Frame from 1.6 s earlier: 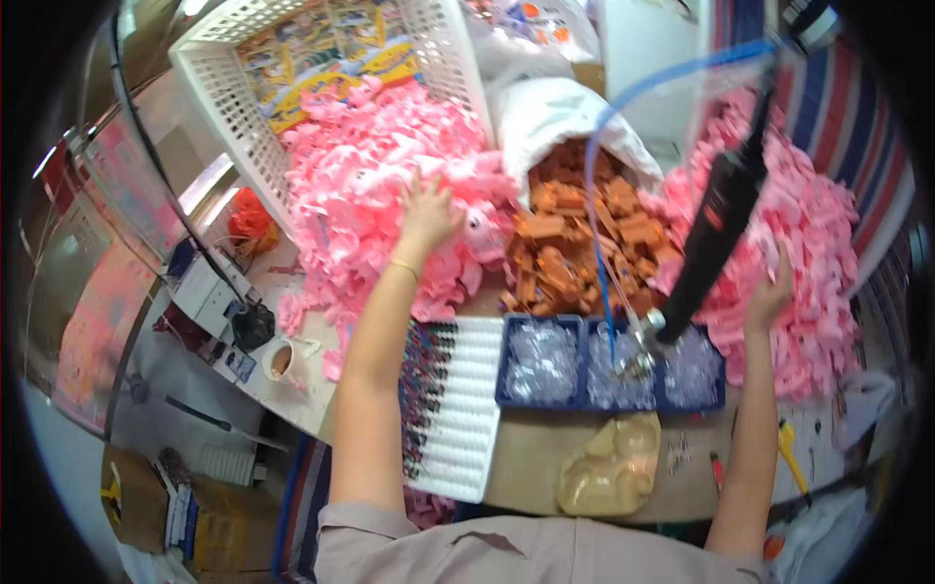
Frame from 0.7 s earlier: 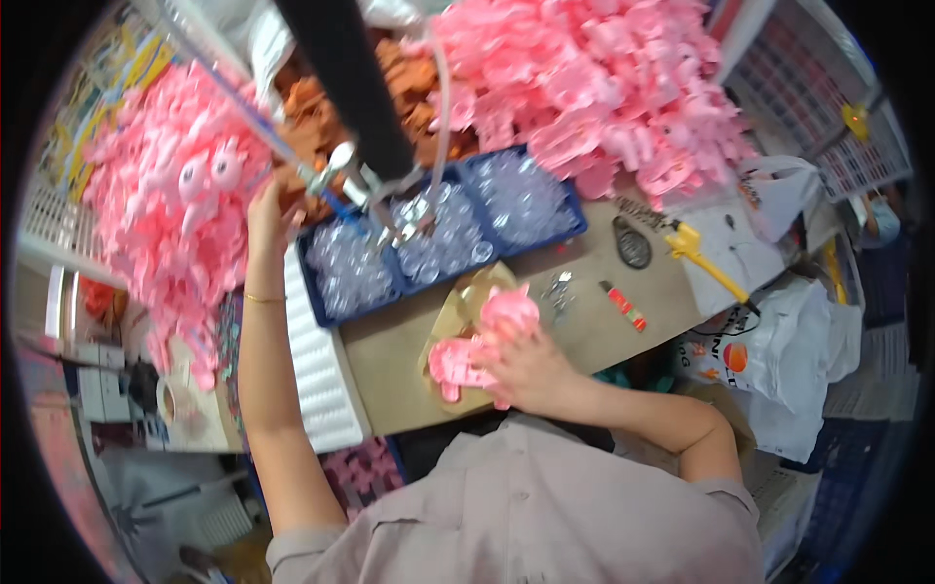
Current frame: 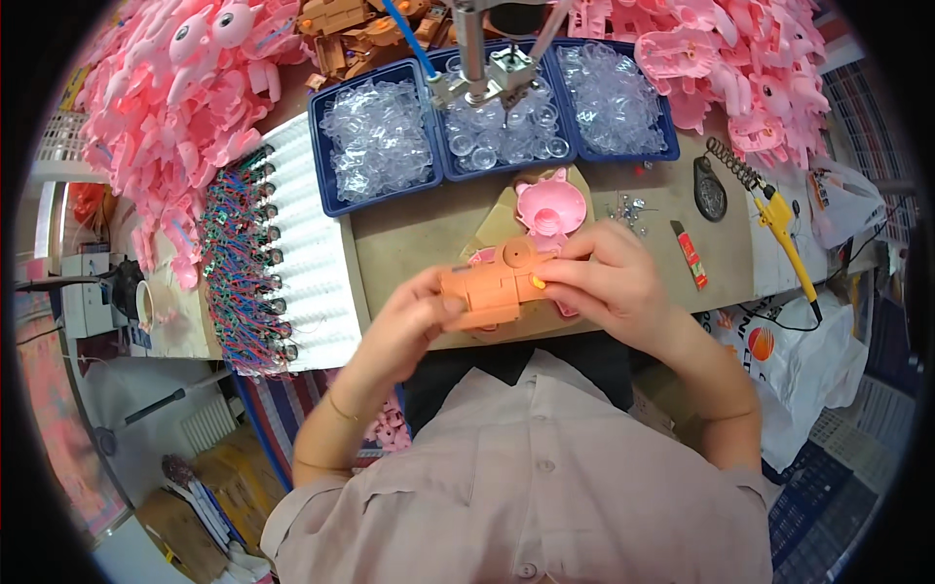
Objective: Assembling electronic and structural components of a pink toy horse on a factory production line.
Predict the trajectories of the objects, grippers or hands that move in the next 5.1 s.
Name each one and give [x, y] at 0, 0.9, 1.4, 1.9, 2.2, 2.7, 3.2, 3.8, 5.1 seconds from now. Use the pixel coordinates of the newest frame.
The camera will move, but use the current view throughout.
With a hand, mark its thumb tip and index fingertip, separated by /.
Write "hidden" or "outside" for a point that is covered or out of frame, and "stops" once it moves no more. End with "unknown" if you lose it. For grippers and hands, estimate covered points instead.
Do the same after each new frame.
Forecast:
orange gearbox module: [497, 288] [519, 298] [547, 267] [537, 269] stops
wire harness with speaker and LEDs: hidden hidden hidden hidden [221, 278] [202, 281] [472, 295] [459, 272] [483, 284]
left hand: [457, 305]/[480, 273] [501, 331]/[509, 284] [544, 297]/[517, 251] [375, 299]/[361, 279] [239, 269]/[229, 272] [177, 279]/[181, 270] [437, 317]/[434, 275] [447, 296]/[441, 287] [501, 321]/[506, 309]
right hand: [557, 289]/[547, 264] [570, 307]/[558, 258] [595, 259]/[584, 217] [647, 201]/[641, 194] [654, 219]/[651, 236] [617, 279]/[620, 289] [490, 252]/[480, 253] [519, 309]/[509, 278] [795, 237]/[804, 216]

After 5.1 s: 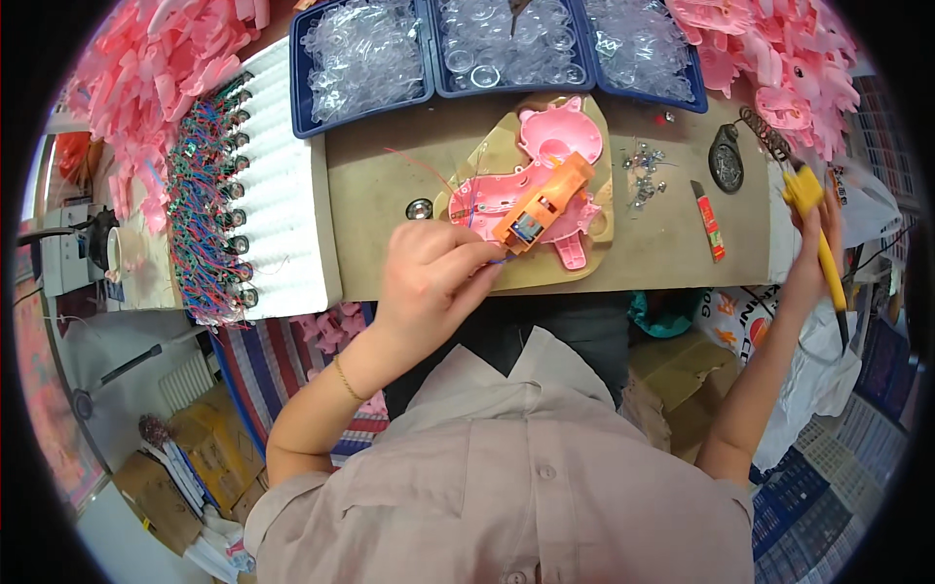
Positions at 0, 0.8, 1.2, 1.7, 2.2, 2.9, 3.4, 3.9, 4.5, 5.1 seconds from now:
yellow soldering gun: [806, 201] [724, 297] [633, 351] [608, 336] [617, 346] [632, 344] [672, 301] [682, 226] [665, 204] [636, 209]
thin silver solder wire: hidden hidden [806, 436] [806, 436] [806, 436] [806, 436] [806, 436] [806, 436] hidden [755, 343]
left hand: [489, 268]/[497, 253] [506, 263]/[508, 247] [512, 251]/[506, 244] [512, 253]/[502, 245] [514, 249]/[503, 244] [512, 246]/[503, 247] [498, 266]/[486, 240] [677, 250]/[683, 276] [664, 232]/[671, 222] [638, 256]/[644, 256]
right hand: [823, 220]/[831, 201] [737, 361]/[777, 306] [632, 418]/[690, 374] [626, 397]/[623, 326] [638, 390]/[622, 334] [675, 384]/[639, 335] [653, 359]/[712, 325] [606, 363]/[661, 307] unknown

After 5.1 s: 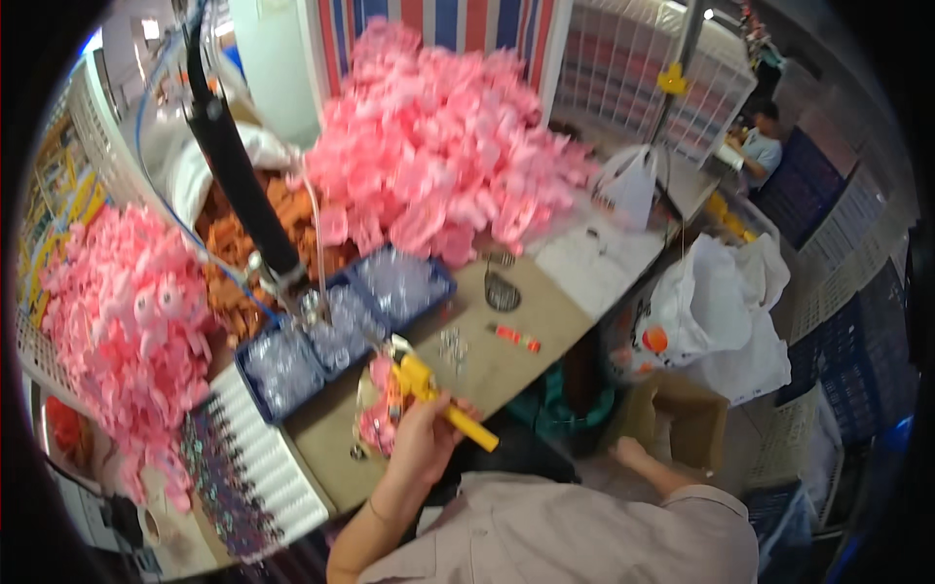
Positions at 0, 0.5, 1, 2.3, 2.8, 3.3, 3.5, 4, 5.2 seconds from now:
wire harness with speaker and LEDs: [376, 443] [376, 443] [375, 436] [380, 419] [382, 427] [384, 435] [375, 433] [375, 421] [373, 420]
yellow soldering gun: [418, 380] [462, 385] [514, 331] [472, 422] [476, 422] [503, 384] [510, 376] [504, 410] [484, 429]
left hand: [443, 396]/[449, 394] [477, 391]/[499, 393] [383, 442]/[375, 436] [397, 435]/[392, 435] unknown
right hand: [607, 449]/[615, 451] [503, 405]/[508, 358] [539, 340]/[529, 304] [493, 453]/[486, 414] [495, 454]/[487, 414] [526, 419]/[521, 365] [529, 409]/[531, 358] [531, 445]/[524, 390] [503, 457]/[496, 417]

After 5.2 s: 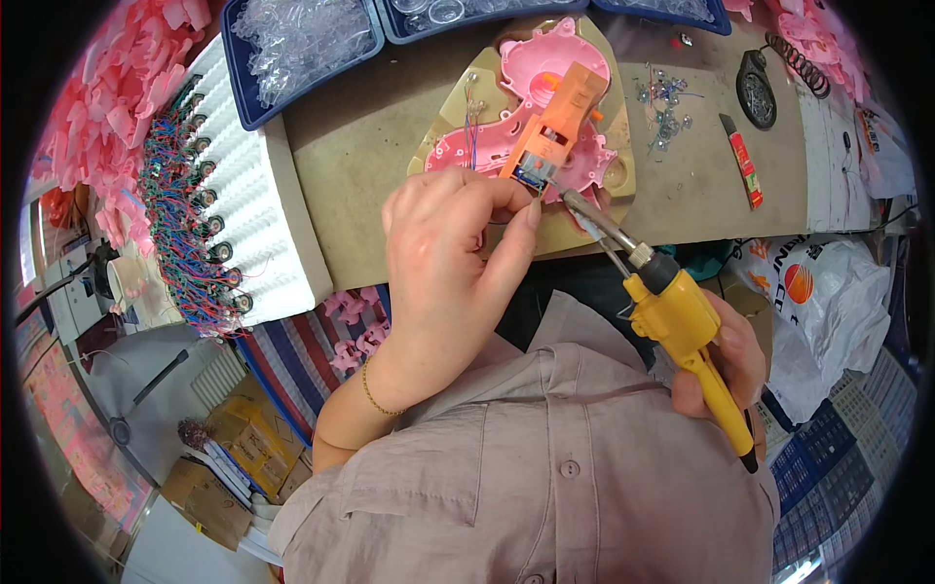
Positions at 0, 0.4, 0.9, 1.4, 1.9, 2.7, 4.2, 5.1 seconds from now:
orange gearbox module: [555, 128] [555, 128] [555, 128] [555, 128] [555, 128] [555, 128] [508, 151] [508, 148]
wire harness with speaker and LEDs: [473, 153] [471, 154] [471, 154] [473, 154] [472, 151] [467, 183] [419, 201] [411, 207]
yellow soldering gun: [676, 317] [673, 315] [663, 322] [673, 320] [714, 294] [782, 262] [708, 303] [677, 301]
left hand: [526, 220]/[516, 216] [527, 216]/[517, 211] [523, 214]/[516, 212] [517, 210]/[508, 209] [524, 212]/[515, 208] [417, 175]/[435, 179] [526, 200]/[516, 199] [532, 206]/[521, 197]
right hand: [663, 381]/[719, 334] [662, 398]/[707, 345] [671, 373]/[676, 301] [662, 384]/[716, 343] [694, 376]/[763, 319] [778, 328]/[816, 274] [698, 390]/[763, 314] [666, 380]/[721, 331]

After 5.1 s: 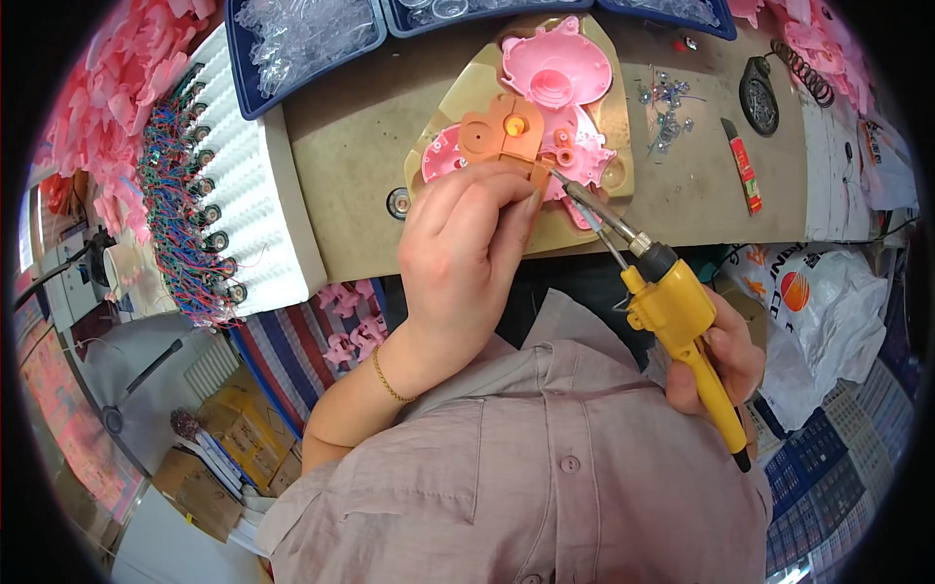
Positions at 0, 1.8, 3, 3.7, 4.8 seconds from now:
orange gearbox module: [505, 146] [505, 146] [505, 146] [501, 197] hidden
wire harness with speaker and LEDs: [408, 201] hidden hidden [446, 242] [448, 176]
yellow soldering gun: [672, 304] [671, 317] [861, 155] [842, 145] [842, 145]
right hand: [658, 382]/[716, 335] [648, 383]/[709, 347] [854, 178]/[862, 159] [528, 154]/[523, 139] [491, 201]/[459, 171]

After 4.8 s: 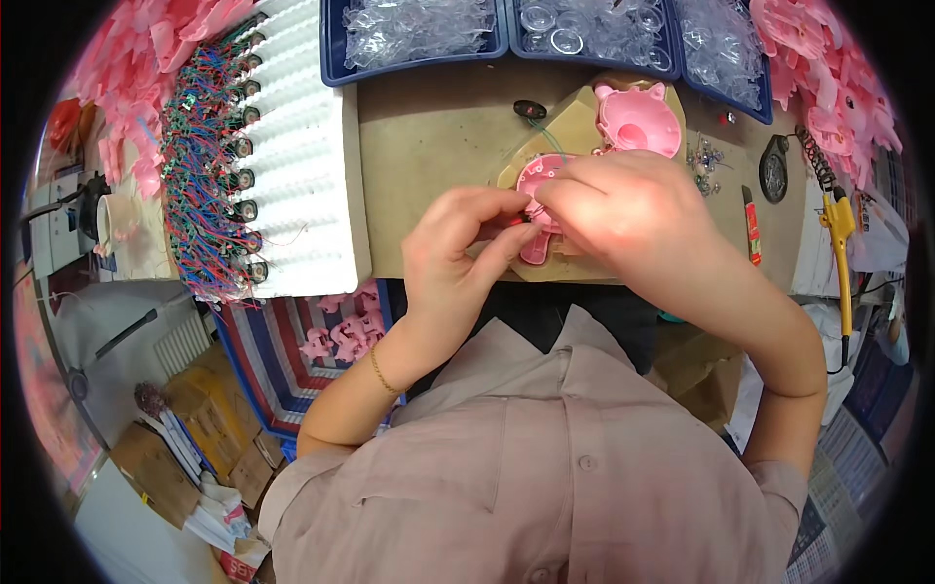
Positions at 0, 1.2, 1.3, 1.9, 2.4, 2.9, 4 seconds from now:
orange gearbox module: hidden [606, 224] [606, 224] [600, 216] [589, 263] stops
wire harness with speaker and LEDs: [535, 197] [525, 198] [529, 199] [593, 154] [592, 140] [565, 148] [601, 155]
left hand: [522, 230]/[516, 196] [502, 245]/[516, 200] [496, 246]/[518, 200] [566, 158]/[572, 138] [582, 157]/[572, 148] [571, 119]/[576, 122] [583, 157]/[579, 139]
right hand: [570, 228]/[551, 196] [535, 196]/[535, 153] [532, 196]/[534, 155] [650, 213]/[656, 199] [650, 118]/[632, 107] [668, 220]/[662, 213] [594, 200]/[594, 185]

